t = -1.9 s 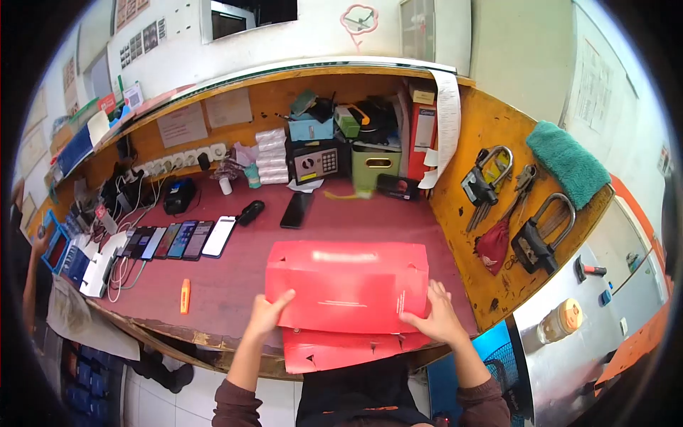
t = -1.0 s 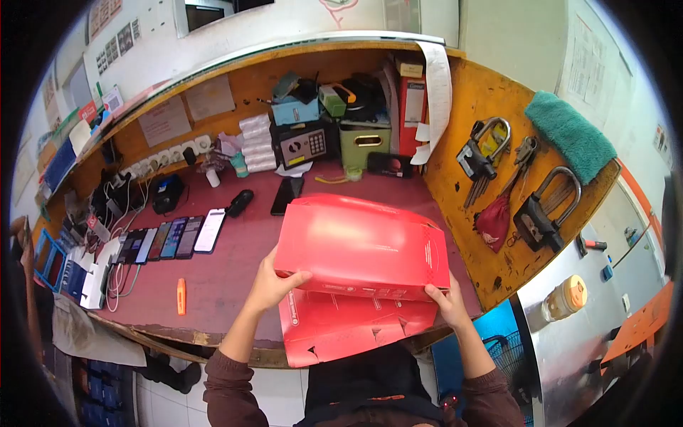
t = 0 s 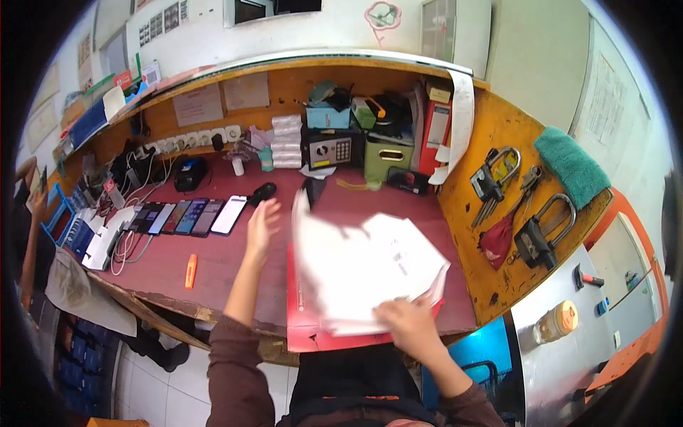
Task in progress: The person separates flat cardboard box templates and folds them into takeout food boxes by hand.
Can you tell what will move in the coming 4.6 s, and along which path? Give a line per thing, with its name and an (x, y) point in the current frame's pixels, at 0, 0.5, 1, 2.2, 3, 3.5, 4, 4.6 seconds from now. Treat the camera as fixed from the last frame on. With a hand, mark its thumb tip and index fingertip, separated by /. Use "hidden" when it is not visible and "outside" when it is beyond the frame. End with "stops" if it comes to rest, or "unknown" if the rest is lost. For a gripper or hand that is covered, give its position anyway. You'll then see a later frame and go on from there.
stack of flat red-and-white box templates: (365, 272) (362, 273) (300, 259) stops
red cardboard takeout box: hidden hidden hidden (345, 228) (354, 263) (369, 255) (407, 245) (390, 247)
left hand: (269, 204)/(274, 200) (300, 296)/(291, 287) (351, 316)/(359, 281) (314, 250)/(323, 245) (364, 290)/(367, 278) (308, 263)/(335, 247) (327, 263)/(353, 261) (335, 289)/(332, 285)
right hand: (393, 320)/(382, 313) (421, 280)/(437, 257) (286, 381)/(253, 353) (370, 367)/(365, 361) (407, 289)/(406, 283) (402, 287)/(423, 265) (354, 312)/(366, 293) (364, 306)/(390, 282)

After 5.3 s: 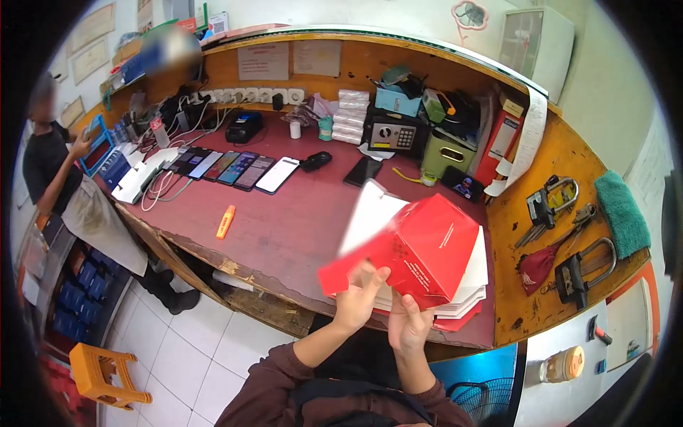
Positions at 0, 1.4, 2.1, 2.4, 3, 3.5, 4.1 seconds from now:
stack of flat red-and-white box templates: (390, 230) (390, 230) (390, 230) (390, 230) (390, 230) (390, 230) (407, 258)
red cardboard takeout box: (416, 251) (409, 246) (397, 223) (406, 234) (408, 242) (403, 252) (290, 209)
left hand: (386, 269)/(380, 272) (381, 303)/(401, 304) (374, 261)/(372, 236) (401, 276)/(401, 256) (391, 270)/(392, 281) (354, 260)/(336, 227) (272, 239)/(262, 255)
right hand: (407, 297)/(424, 269) (459, 295)/(459, 270) (482, 290)/(469, 268) (430, 274)/(439, 264) (416, 274)/(427, 253) (362, 284)/(366, 252) (464, 289)/(490, 272)

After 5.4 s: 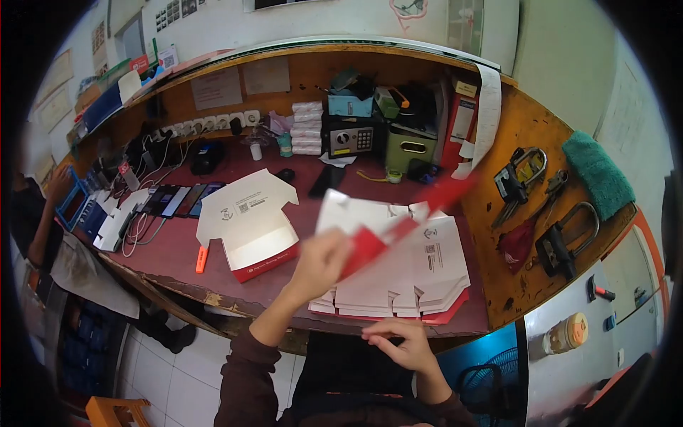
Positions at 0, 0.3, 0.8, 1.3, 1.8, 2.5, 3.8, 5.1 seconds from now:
red cardboard takeout box: (395, 230) (402, 218) (389, 235) (375, 231) (428, 258) (437, 260) (394, 277) (395, 263)
left hand: (357, 253)/(356, 254) (339, 252)/(349, 243) (388, 286)/(386, 263) (276, 265)/(333, 233) (365, 284)/(375, 264) (359, 286)/(377, 275) (367, 334)/(370, 294) (361, 288)/(361, 279)
right hand: (373, 341)/(367, 330) (398, 301)/(389, 289) (418, 293)/(435, 286) (421, 294)/(449, 261) (398, 313)/(424, 285) (373, 315)/(388, 294) (418, 294)/(426, 276) (409, 283)/(422, 255)

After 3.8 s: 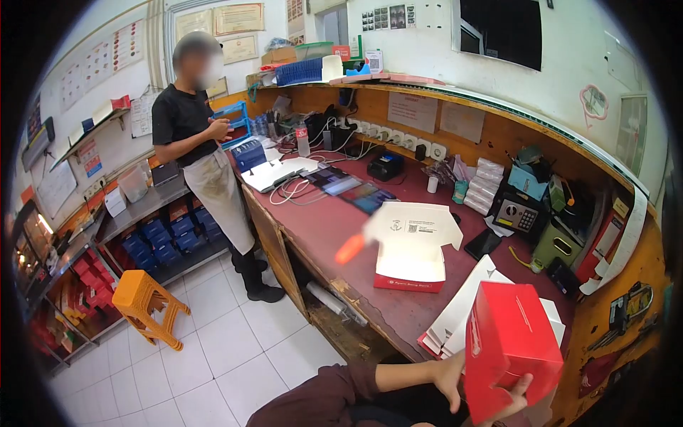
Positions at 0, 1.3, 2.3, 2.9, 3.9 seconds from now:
red cardboard takeout box: (510, 347) (532, 330) (500, 284) (408, 230) (414, 241)
left hand: (468, 379)/(490, 350) (483, 342)/(485, 336) (430, 310)/(435, 295) (377, 293)/(381, 290) (388, 296)/(393, 293)
right hand: (516, 371)/(528, 360) (521, 356)/(540, 338) (456, 337)/(463, 334) (390, 287)/(399, 284) (405, 292)/(410, 293)

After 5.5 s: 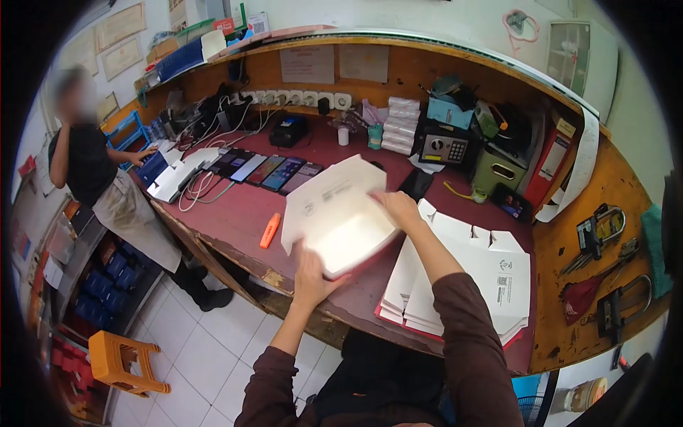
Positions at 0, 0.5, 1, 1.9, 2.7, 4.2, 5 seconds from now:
red cardboard takeout box: hidden hidden hidden (450, 251) (498, 284) (471, 277) (437, 290)
left hand: (345, 275)/(323, 262) (436, 333)/(451, 301) (440, 332)/(447, 312) (468, 293)/(471, 265) (441, 265)/(474, 265) (442, 308)/(434, 307) (451, 313)/(452, 297)
right hand: (373, 198)/(382, 204) (446, 310)/(431, 305) (475, 369)/(462, 353) (533, 318)/(528, 310) (511, 323)/(536, 305) (458, 335)/(478, 309) (463, 331)/(469, 308)

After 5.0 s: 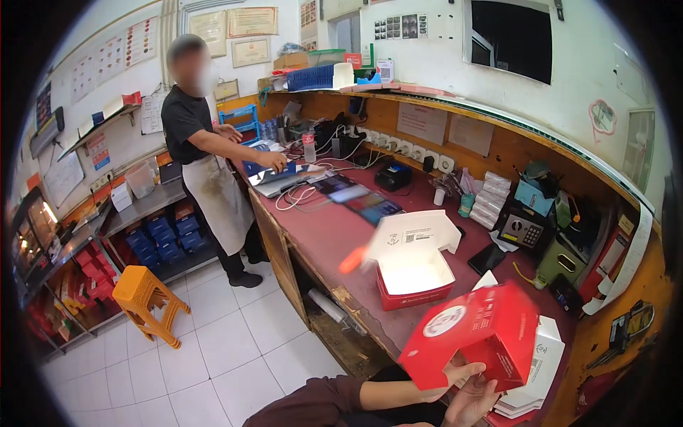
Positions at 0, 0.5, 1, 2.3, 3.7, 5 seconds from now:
red cardboard takeout box: (478, 336) (495, 340) (523, 349) (508, 368) (510, 349) (415, 249)
left hand: (483, 355)/(488, 344) (479, 354)/(482, 339) (465, 351)/(475, 332) (489, 386)/(496, 353) (481, 346)/(474, 357) (381, 293)/(384, 289)
right hand: (486, 379)/(498, 363) (478, 378)/(488, 369) (470, 389)/(481, 376) (516, 397)/(525, 369) (498, 362)/(508, 351) (394, 284)/(406, 285)

